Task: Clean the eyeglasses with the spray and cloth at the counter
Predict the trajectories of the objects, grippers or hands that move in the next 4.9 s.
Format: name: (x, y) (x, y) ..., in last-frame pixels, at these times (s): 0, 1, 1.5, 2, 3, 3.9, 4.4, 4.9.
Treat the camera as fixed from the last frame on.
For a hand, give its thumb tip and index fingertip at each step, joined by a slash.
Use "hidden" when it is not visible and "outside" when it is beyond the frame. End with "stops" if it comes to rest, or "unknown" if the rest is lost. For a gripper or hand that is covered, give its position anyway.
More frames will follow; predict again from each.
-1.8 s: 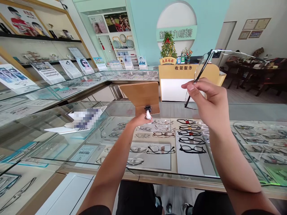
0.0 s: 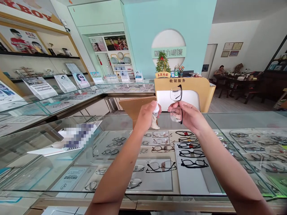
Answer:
black half-rim eyeglasses: (178, 104) (180, 103) (179, 104) (179, 101) (175, 107) (178, 105) (176, 109) (173, 110)
small white spray bottle: (156, 111) (145, 122) (143, 128) stops
cream cleaning cloth: (154, 124) hidden hidden hidden (165, 116) (161, 115) (161, 113) (162, 113)
left hand: (154, 100)/(160, 113) (148, 124)/(144, 127) (148, 129)/(142, 131) unknown
right hand: (178, 102)/(174, 108) (181, 101)/(176, 108) (181, 102)/(175, 109) (181, 98)/(174, 106) (175, 107)/(170, 114) (181, 105)/(175, 113) (177, 109)/(173, 119) (172, 109)/(170, 119)

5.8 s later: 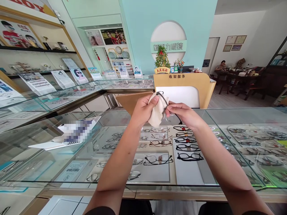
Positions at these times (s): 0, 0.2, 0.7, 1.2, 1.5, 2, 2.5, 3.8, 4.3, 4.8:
black half-rim eyeglasses: (168, 106) (169, 106) (169, 104) (177, 97) (175, 97) (182, 93) (179, 93) (180, 95) (173, 97) (173, 94)
cream cleaning cloth: (157, 111) (159, 112) (159, 109) (167, 116) (171, 120) (175, 118) (174, 119) (170, 116) (169, 113) (168, 111)
left hand: (160, 96)/(160, 105) (169, 106)/(164, 102) (153, 91)/(158, 103) (167, 98)/(163, 111) (170, 100)/(171, 110) (179, 109)/(178, 109) (180, 107)/(176, 108) (171, 102)/(172, 106) (168, 101)/(168, 102) (168, 99)/(170, 104)
right hand: (166, 107)/(167, 118) (167, 106)/(169, 117) (171, 104)/(169, 115) (180, 95)/(176, 103) (176, 95)/(173, 105) (183, 91)/(179, 100) (178, 94)/(172, 101) (174, 99)/(167, 101) (170, 99)/(165, 101) (171, 97)/(166, 98)

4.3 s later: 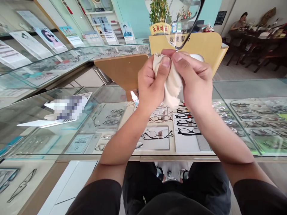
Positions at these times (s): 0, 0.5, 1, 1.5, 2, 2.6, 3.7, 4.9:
black half-rim eyeglasses: (178, 48) (178, 45) (194, 32) (189, 36) (193, 36) (198, 30) (189, 46) (165, 19)
cream cleaning cloth: (170, 82) (169, 80) (160, 100) hidden hidden hidden (129, 70) (112, 68)
left hand: (169, 58)/(168, 66) (170, 54)/(173, 68) (173, 89)/(163, 99) (171, 126)/(171, 126) (169, 130)/(171, 127) unknown
right hand: (173, 55)/(164, 57) (175, 52)/(167, 53) (195, 37)/(185, 51) (190, 41)/(182, 47) (191, 34)/(183, 46) (200, 36)/(192, 49) (201, 64)/(205, 32) (193, 55)/(216, 4)

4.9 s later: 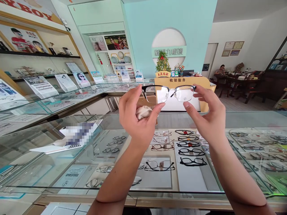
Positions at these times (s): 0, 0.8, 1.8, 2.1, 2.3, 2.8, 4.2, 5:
cream cleaning cloth: (144, 112) (147, 110) (148, 111) (147, 111) (148, 109) (150, 110) (155, 113) (156, 121)
left hand: (164, 104)/(142, 86) (160, 101)/(142, 84) (167, 104)/(148, 89) (166, 104)/(147, 87) (162, 102)/(145, 86) (164, 102)/(145, 86) (170, 107)/(149, 91) (162, 99)/(157, 97)
right hand: (185, 104)/(192, 87) (186, 106)/(198, 83) (188, 105)/(193, 90) (186, 105)/(194, 88) (186, 105)/(195, 88) (190, 104)/(194, 90) (202, 93)/(199, 95) (194, 100)/(190, 92)

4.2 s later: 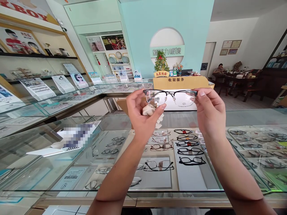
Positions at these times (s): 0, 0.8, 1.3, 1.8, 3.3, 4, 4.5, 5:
black half-rim eyeglasses: (170, 97) (171, 95) (177, 98) (167, 115) (157, 157) (162, 155) stops
cream cleaning cloth: (152, 113) (153, 121) (159, 128) (154, 122) (159, 137) (160, 144) (147, 138) (156, 117)
brown thin-framed eyeglasses: (161, 134) (161, 134) (161, 134) (161, 134) (161, 134) (163, 140) (163, 133) (173, 102)
left hand: (167, 107)/(145, 91) (158, 99)/(154, 97) (168, 98)/(170, 110) (152, 103)/(152, 111) (163, 138)/(160, 141) (162, 148)/(162, 149) (158, 132)/(156, 132) (168, 107)/(165, 107)
right hand: (199, 92)/(196, 94) (191, 99)/(187, 92) (177, 109)/(175, 108) (176, 122)/(174, 123) (162, 153)/(164, 156) (169, 135)/(174, 139) (179, 132)/(180, 132) (179, 112)/(184, 115)

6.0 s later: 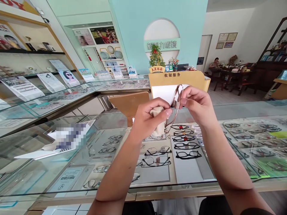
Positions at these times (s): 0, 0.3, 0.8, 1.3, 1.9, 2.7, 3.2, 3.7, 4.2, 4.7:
cream cleaning cloth: (158, 119) (158, 120) (157, 117) (152, 110) (151, 111) (155, 111) (158, 111) (155, 107) (151, 108) (156, 113)
brown thin-framed eyeglasses: (174, 107) (174, 110) (174, 106) (160, 94) (161, 98) (165, 100) (169, 102) (163, 98) (156, 96) (166, 98)
left hand: (173, 110)/(169, 114) (174, 112)/(170, 115) (171, 110)/(169, 111) (159, 97)/(157, 100) (158, 100)/(156, 103) (164, 102)/(162, 105) (166, 105)/(166, 108) (162, 101)/(162, 104) (158, 99)/(158, 102) (164, 101)/(165, 101)
right hand: (179, 100)/(182, 102) (179, 103)/(183, 105) (183, 99)/(186, 101) (177, 105)/(182, 108) (184, 95)/(181, 83) (170, 110)/(175, 112) (171, 107)/(174, 109) (175, 108)/(177, 110) (173, 112)/(173, 113) (160, 112)/(159, 108)

